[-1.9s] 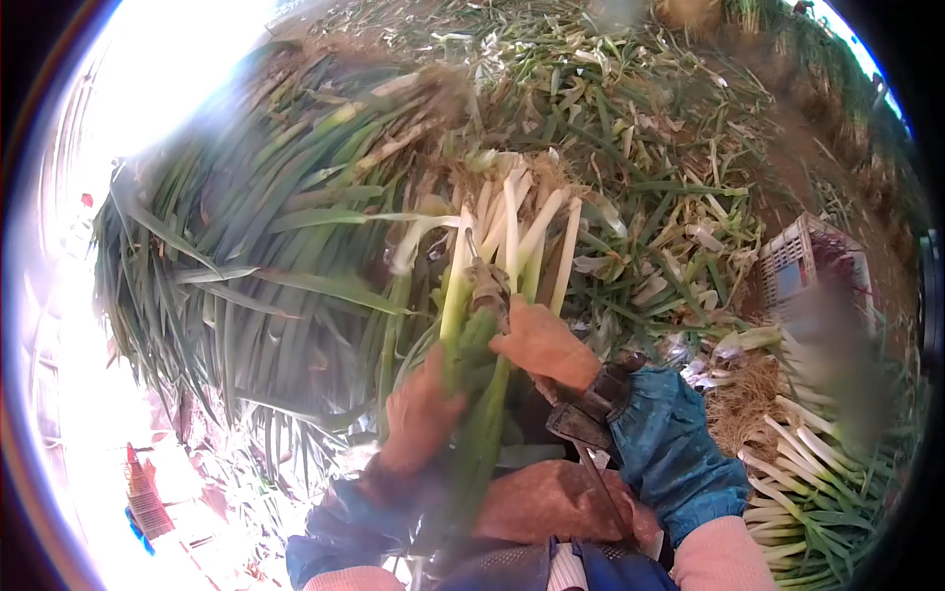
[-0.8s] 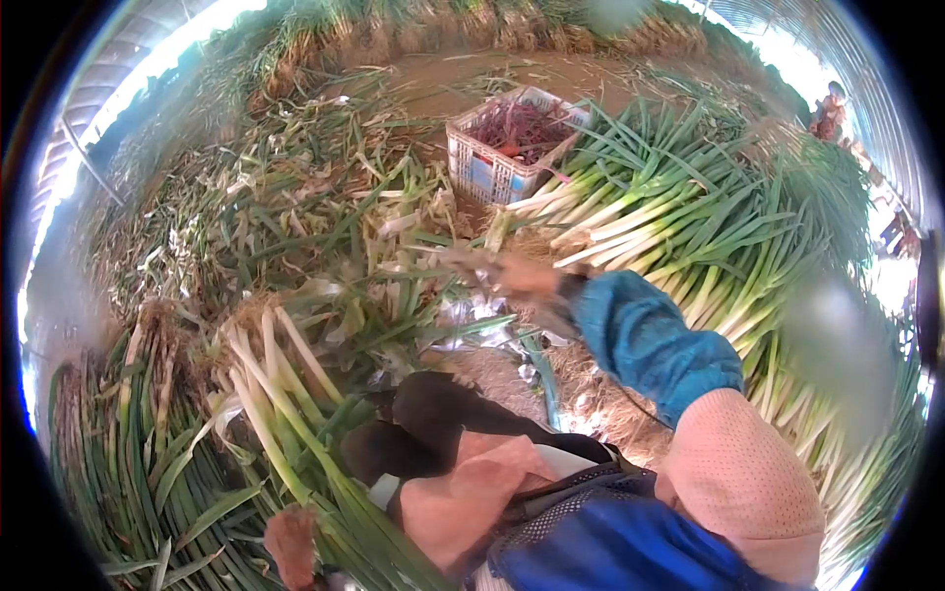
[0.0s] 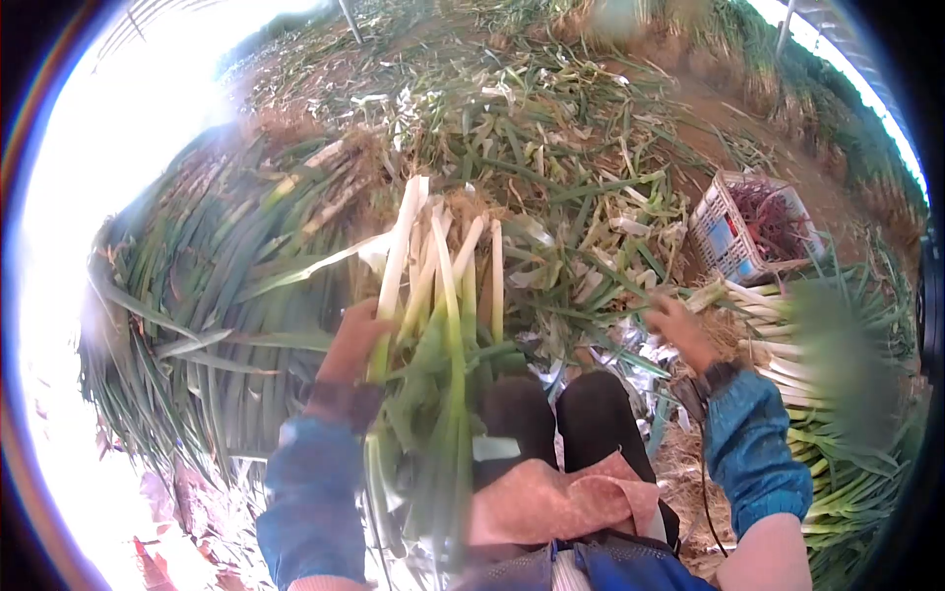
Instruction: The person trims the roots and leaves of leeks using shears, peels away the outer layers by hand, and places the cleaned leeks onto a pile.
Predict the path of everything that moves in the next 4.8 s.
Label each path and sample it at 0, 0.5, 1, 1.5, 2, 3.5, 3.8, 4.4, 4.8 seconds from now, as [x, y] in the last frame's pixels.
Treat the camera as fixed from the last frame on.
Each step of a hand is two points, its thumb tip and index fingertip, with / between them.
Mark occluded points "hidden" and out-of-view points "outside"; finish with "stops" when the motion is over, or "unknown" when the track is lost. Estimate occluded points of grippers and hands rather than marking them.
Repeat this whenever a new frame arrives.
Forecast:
bunch of peeled leeks: [447, 318] [447, 318] [447, 318] [447, 318] [447, 318] [447, 318] [447, 318] [434, 308] [434, 301]
leek with long white stalk: [388, 303] [378, 343] [373, 406] [311, 375] [354, 299] [346, 294] [397, 291] [405, 282] [411, 270]
left hand: [398, 323]/[397, 322] [382, 395]/[389, 372] [363, 465]/[376, 450] [322, 402]/[324, 390] [364, 305]/[362, 307] [354, 306]/[356, 304] [398, 297]/[399, 293] [410, 282]/[414, 293] [407, 276]/[419, 281]
right hand: [645, 312]/[644, 303] [398, 190]/[376, 208] [423, 346]/[415, 311] [680, 156]/[683, 145] [466, 246]/[461, 211] [501, 97]/[510, 80] [481, 271]/[511, 265] [451, 270]/[451, 281] [451, 270]/[447, 277]

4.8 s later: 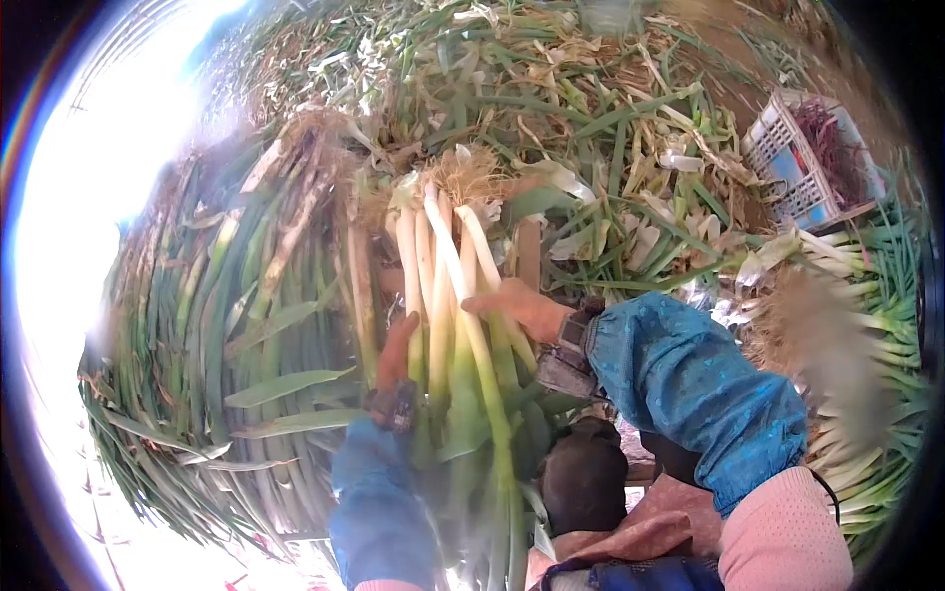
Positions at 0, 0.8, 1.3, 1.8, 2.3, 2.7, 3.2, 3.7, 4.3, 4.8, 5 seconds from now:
bunch of peeled leeks: [455, 337] [305, 504] [623, 542] [671, 486] [690, 485] [703, 494] [720, 512] [736, 534] [734, 553] [735, 551] [736, 540]
left hand: [410, 317]/[428, 313] [220, 457]/[247, 416] outside/[696, 571] [670, 541]/[640, 491] [691, 539]/[660, 503] [693, 548]/[664, 511] [701, 570]/[687, 551] [706, 586]/[708, 557] outside/[714, 573] outside/[718, 564] [707, 585]/[716, 556]
right hand: [469, 307]/[465, 307] outside/[258, 484] outside/[700, 557] [878, 304]/[838, 275] [795, 108]/[787, 107] [791, 170]/[790, 160] [777, 410]/[791, 376] [851, 213]/[851, 184] [818, 345]/[823, 329] [801, 447]/[803, 423] [805, 355]/[807, 345]

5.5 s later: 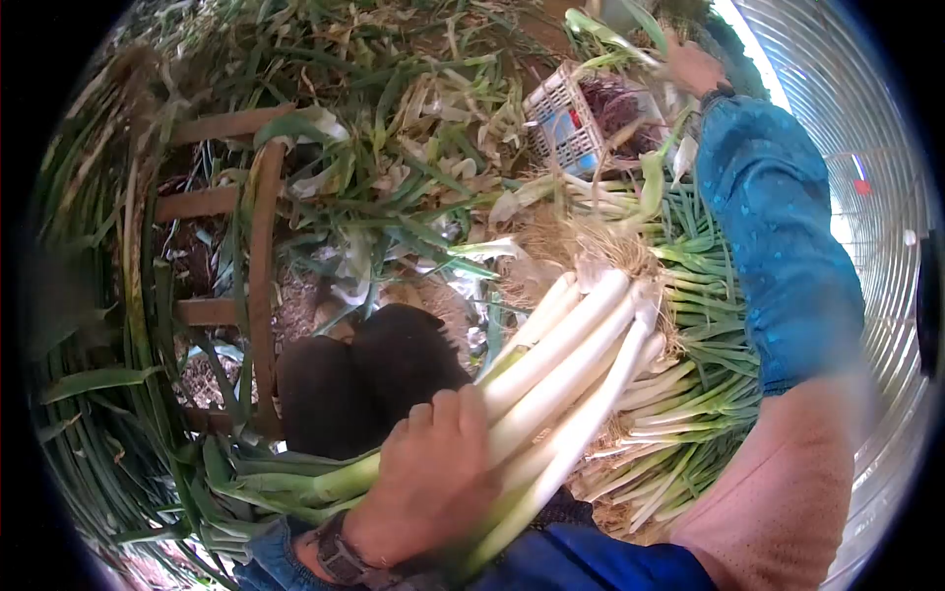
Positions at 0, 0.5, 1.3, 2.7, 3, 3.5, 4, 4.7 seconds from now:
bunch of peeled leeks: [509, 428] [523, 466] [536, 498] [509, 441] [495, 435] [481, 437] [508, 454] [487, 438]
left hand: [490, 467]/[471, 409] [500, 505]/[488, 436] [522, 515]/[517, 477] [479, 479]/[453, 416] [464, 474]/[432, 408] [455, 469]/[429, 408] [474, 479]/[440, 423] [466, 475]/[431, 418]
right hand: [660, 60]/[671, 47] [679, 132]/[684, 124] [518, 231]/[495, 224] [634, 283]/[651, 286] [695, 269]/[698, 265] [671, 260]/[668, 260] [609, 331]/[632, 298] [653, 262]/[654, 238]

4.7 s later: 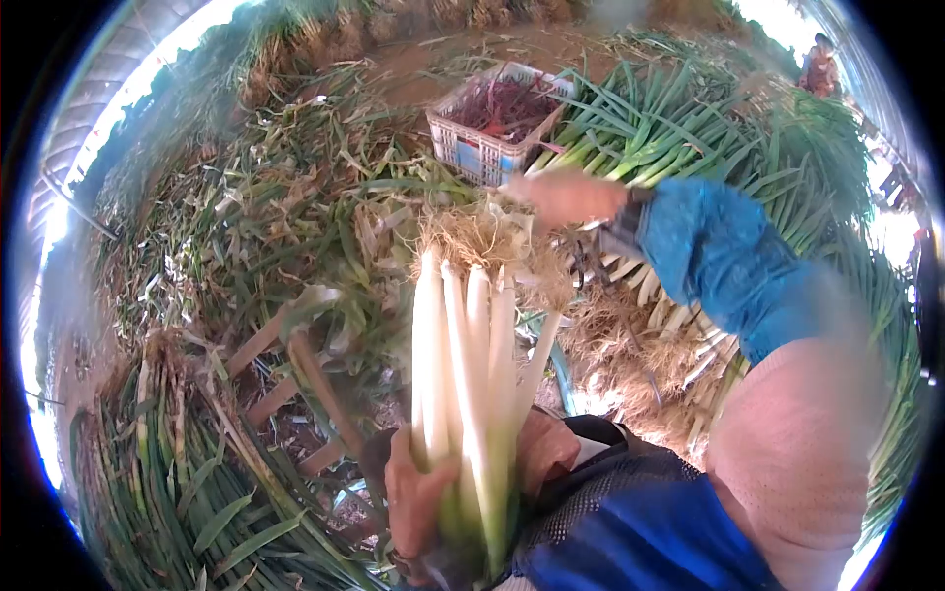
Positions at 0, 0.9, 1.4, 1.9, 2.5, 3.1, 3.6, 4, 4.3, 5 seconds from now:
bunch of peeled leeks: [465, 428] [457, 442] [458, 437] [456, 439] [453, 442] [450, 435] [448, 438] [458, 445] [473, 437] [513, 432]
left hand: [454, 458]/[424, 433] [447, 451]/[420, 427] [451, 442]/[420, 420] [444, 451]/[413, 431] [444, 460]/[418, 437] [411, 455]/[393, 426] [553, 462]/[586, 439] [586, 480]/[557, 461] [568, 489]/[553, 469] [464, 410]/[460, 391]
right hand: [534, 219]/[522, 202] [502, 146]/[505, 139] [488, 239]/[495, 235] [521, 237]/[503, 217] [519, 165]/[521, 157] [419, 419]/[437, 385] [429, 421]/[442, 395] [449, 407]/[430, 404] [460, 441]/[473, 421] [481, 381]/[485, 358]

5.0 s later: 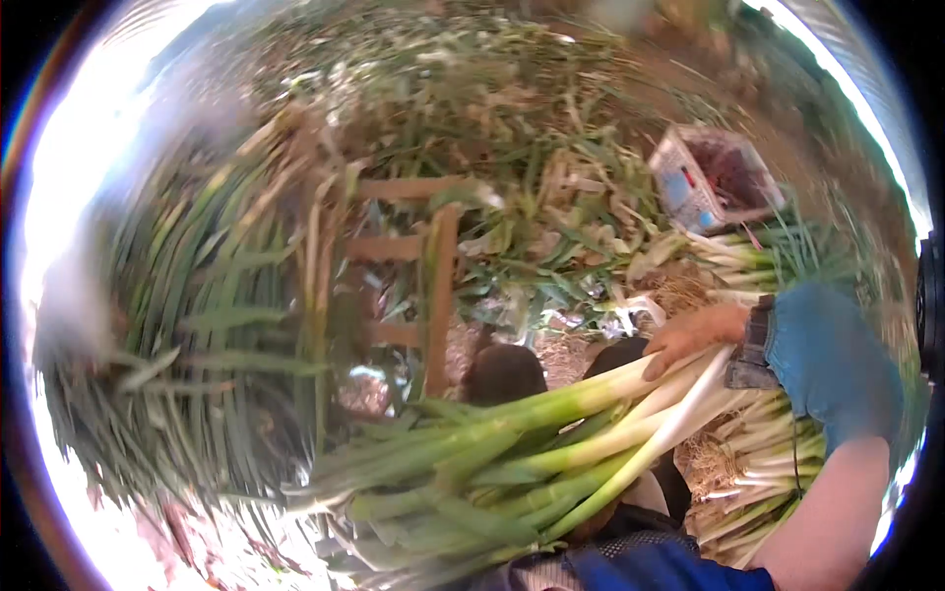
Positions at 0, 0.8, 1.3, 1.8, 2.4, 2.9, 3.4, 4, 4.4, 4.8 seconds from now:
bunch of peeled leeks: [576, 436] [612, 411] [819, 439] [797, 502] [794, 378] stops
slender peeled leek: hidden hidden hidden [819, 455] [807, 451] [868, 497] hidden hidden hidden hidden
left hand: [621, 397]/[622, 378] [762, 322]/[756, 308] [836, 462]/[834, 450] [771, 532]/[772, 528] [791, 491]/[783, 499] [824, 542]/[837, 525] [628, 379]/[636, 339] [453, 440]/[455, 415] [456, 449]/[450, 443] [515, 411]/[508, 398]
right hand: [650, 383]/[644, 365] [729, 448]/[717, 389] [804, 590]/[837, 544] [783, 514]/[784, 520] [746, 515]/[755, 506] [788, 525]/[791, 515] [788, 483]/[794, 476] [601, 469]/[592, 453] [644, 391]/[640, 382] [675, 328]/[680, 325]

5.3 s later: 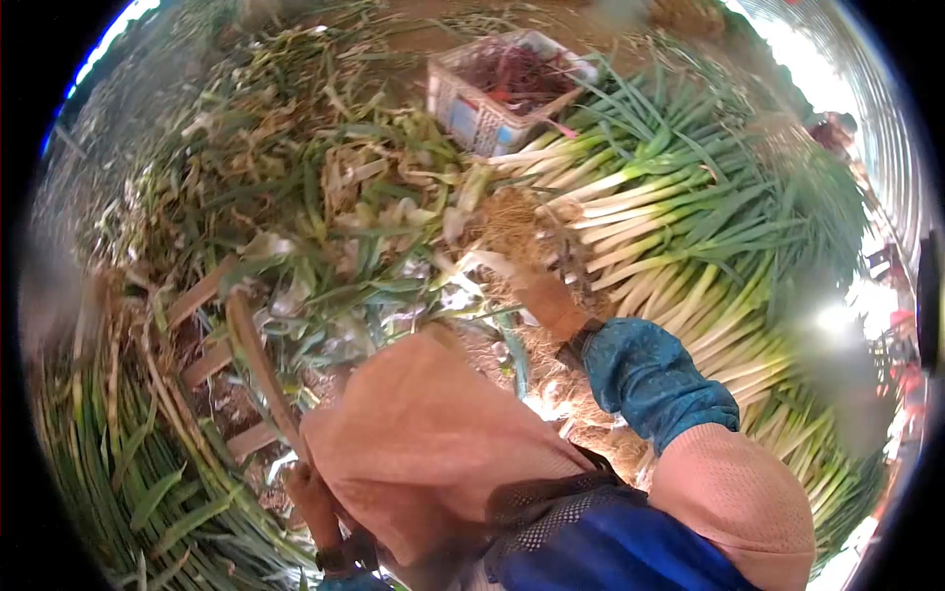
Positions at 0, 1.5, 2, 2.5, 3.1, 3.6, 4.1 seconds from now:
leek with brownish outer skin: [199, 428] [199, 428] [239, 477] [234, 451] [245, 415] [238, 427] [243, 450]
metal shears: hidden [264, 577] [273, 539] [215, 486] [222, 465] [223, 482] [205, 443]
left hand: [314, 467]/[315, 478] outside/[264, 581] [280, 564]/[282, 550] [237, 486]/[230, 488] [236, 436]/[234, 443] [227, 444]/[223, 451] [249, 483]/[244, 477]
right hand: [520, 292]/[519, 278] outside/[282, 568] [304, 554]/[282, 526] [236, 504]/[223, 484] [252, 487]/[249, 459] [254, 497]/[257, 478] [224, 456]/[228, 451]

